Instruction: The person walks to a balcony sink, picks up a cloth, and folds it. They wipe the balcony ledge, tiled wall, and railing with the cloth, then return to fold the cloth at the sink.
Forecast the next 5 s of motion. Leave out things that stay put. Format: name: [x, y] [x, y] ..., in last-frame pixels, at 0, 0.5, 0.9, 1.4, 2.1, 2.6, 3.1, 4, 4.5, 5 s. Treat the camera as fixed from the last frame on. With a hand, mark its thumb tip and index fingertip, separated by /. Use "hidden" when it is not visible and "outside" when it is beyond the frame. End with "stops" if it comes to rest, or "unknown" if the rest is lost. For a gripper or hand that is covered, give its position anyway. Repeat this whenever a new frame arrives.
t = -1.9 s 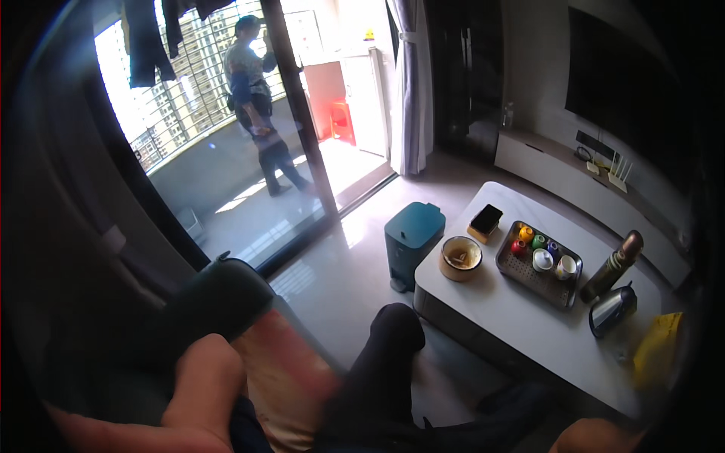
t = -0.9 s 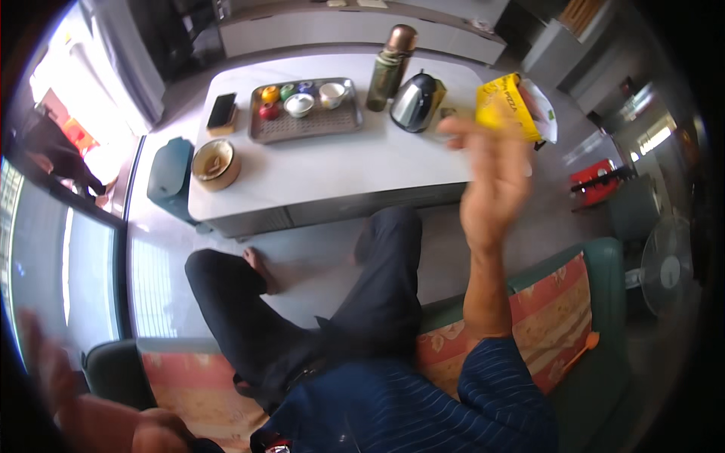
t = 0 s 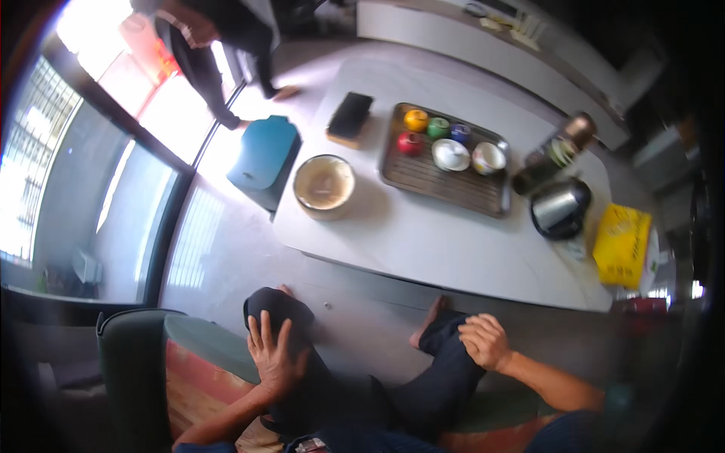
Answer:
white cloth: hidden hidden hidden hidden hidden outside outside [141, 2] outside outside
left hand: [303, 350]/[288, 321] [289, 360]/[279, 334] [304, 361]/[309, 358] [173, 364]/[188, 368] [120, 232]/[128, 236] [173, 136]/[179, 144] [194, 75]/[199, 82] [134, 94]/[138, 100] [132, 19]/[131, 16] [135, 15]/[135, 12]
right hand: [466, 338]/[465, 335] [457, 328]/[458, 327] [411, 331]/[419, 337] [318, 237]/[333, 250] [240, 173]/[250, 183] [267, 126]/[281, 142] [172, 14]/[184, 7] [141, 13]/[142, 9] [148, 7]/[150, 3] outside

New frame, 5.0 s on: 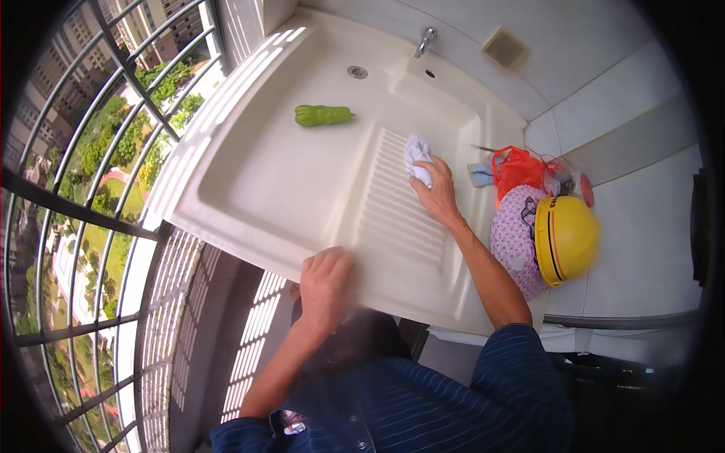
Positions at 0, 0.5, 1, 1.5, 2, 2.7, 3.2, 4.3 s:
white cloth: [418, 160] [385, 229] [388, 232] [424, 219] [451, 190] [480, 216] [418, 200] [409, 205]
left hand: [351, 266]/[353, 254] [372, 205]/[355, 186] [377, 197]/[364, 188] [410, 181]/[407, 172] [422, 181]/[416, 156] [392, 196]/[380, 181] [379, 194]/[396, 167] [345, 196]/[327, 176]
right hand: [414, 178]/[417, 162] [398, 240]/[405, 210] [395, 215]/[398, 200] [421, 199]/[417, 187] [463, 151]/[447, 151] [521, 196]/[514, 183] [418, 220]/[429, 197] [412, 177]/[416, 172]

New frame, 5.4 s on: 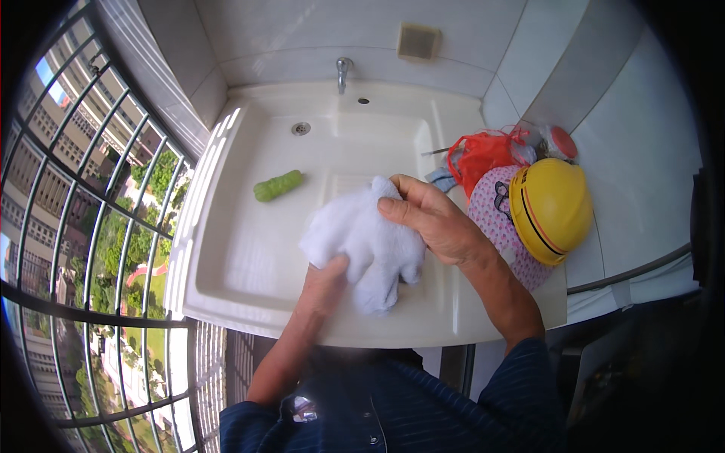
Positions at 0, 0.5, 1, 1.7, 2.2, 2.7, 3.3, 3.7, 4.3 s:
white cloth: [365, 241] [349, 186] [360, 261] [358, 258] [363, 189] [374, 270] [368, 222] [341, 284] [379, 236]
left hand: [341, 254]/[350, 222] [312, 164]/[312, 169] [330, 286]/[313, 260] [340, 309]/[349, 270] [358, 216]/[359, 186] [347, 305]/[370, 286] [367, 255]/[384, 218] [325, 326]/[346, 294] [374, 267]/[391, 239]
right hand: [382, 201]/[367, 198] [400, 155]/[393, 149] [408, 300]/[402, 285] [374, 313]/[374, 267] [369, 215]/[373, 189] [383, 328]/[381, 292] [390, 254]/[388, 226] [359, 336]/[354, 296] [409, 273]/[402, 243]

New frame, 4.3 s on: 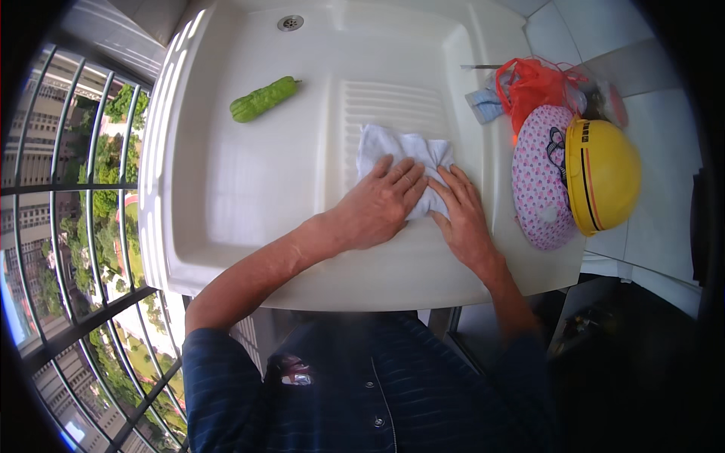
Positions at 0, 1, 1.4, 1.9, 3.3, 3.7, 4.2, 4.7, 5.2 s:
white cloth: [404, 168] [219, 263] [188, 172] [267, 199] [267, 202] [254, 136] [294, 145] [289, 86] [230, 178]
left hand: [399, 207]/[422, 175] [212, 283]/[213, 253] [162, 177]/[164, 139] [242, 243]/[252, 212] [264, 254]/[264, 222] [242, 177]/[249, 140] [284, 179]/[300, 161] [280, 97]/[291, 75] [231, 218]/[228, 200]
right hand: [436, 212]/[432, 178] [251, 281]/[233, 253] [217, 179]/[192, 145] [294, 233]/[284, 212] [298, 241]/[283, 216] [284, 156]/[267, 137] [321, 197]/[318, 169] [291, 125]/[295, 91] [267, 208]/[245, 199]

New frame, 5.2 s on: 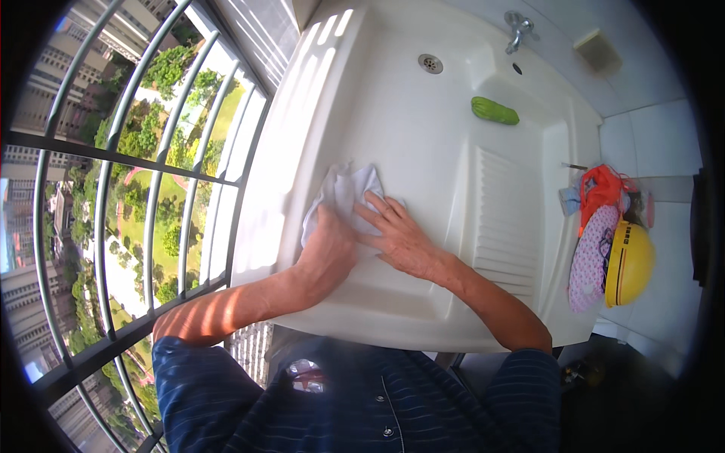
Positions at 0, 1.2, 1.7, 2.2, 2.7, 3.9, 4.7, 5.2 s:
white cloth: [343, 204] [307, 76] [269, 272] [355, 312] [456, 311] [555, 320] [591, 305] [549, 327]
left hand: [339, 247]/[337, 227] [280, 109]/[294, 81] [267, 320]/[267, 290] [343, 351]/[352, 331] [422, 340]/[449, 325] [526, 346]/[550, 333] [576, 322]/[592, 316] [528, 352]/[545, 337]
right hand: [378, 244]/[357, 231] [324, 115]/[312, 87] [305, 314]/[279, 293] [386, 353]/[370, 335] [455, 347]/[459, 330] [546, 349]/[551, 338] [577, 333]/[589, 320] [539, 351]/[547, 335]

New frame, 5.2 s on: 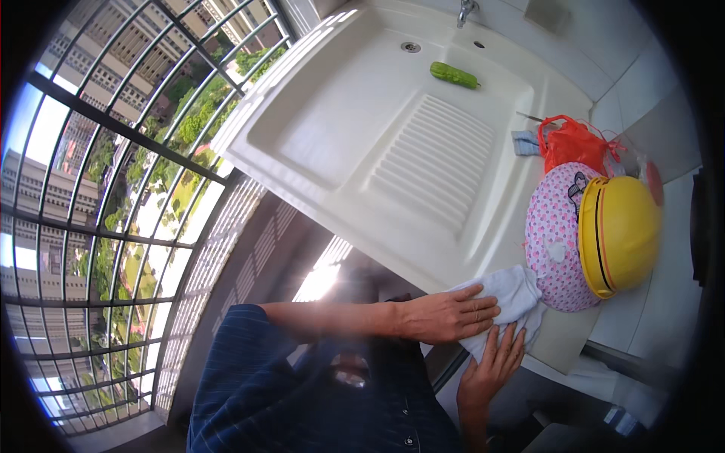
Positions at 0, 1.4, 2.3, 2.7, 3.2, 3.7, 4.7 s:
white cloth: [501, 308] [264, 157] [285, 220] [293, 281] [286, 273] [227, 188] [248, 220]
left hand: [463, 331]/[491, 317] [256, 184]/[243, 152] [269, 230]/[290, 220] [291, 274]/[300, 271] [281, 267]/[289, 269] [222, 190]/[230, 187] [245, 236]/[251, 241]
right hand: [484, 345]/[499, 325] [276, 177]/[265, 157] [300, 251]/[285, 232] [309, 288]/[294, 270] [297, 281]/[292, 266] [252, 185]/[235, 182] [262, 231]/[247, 216]

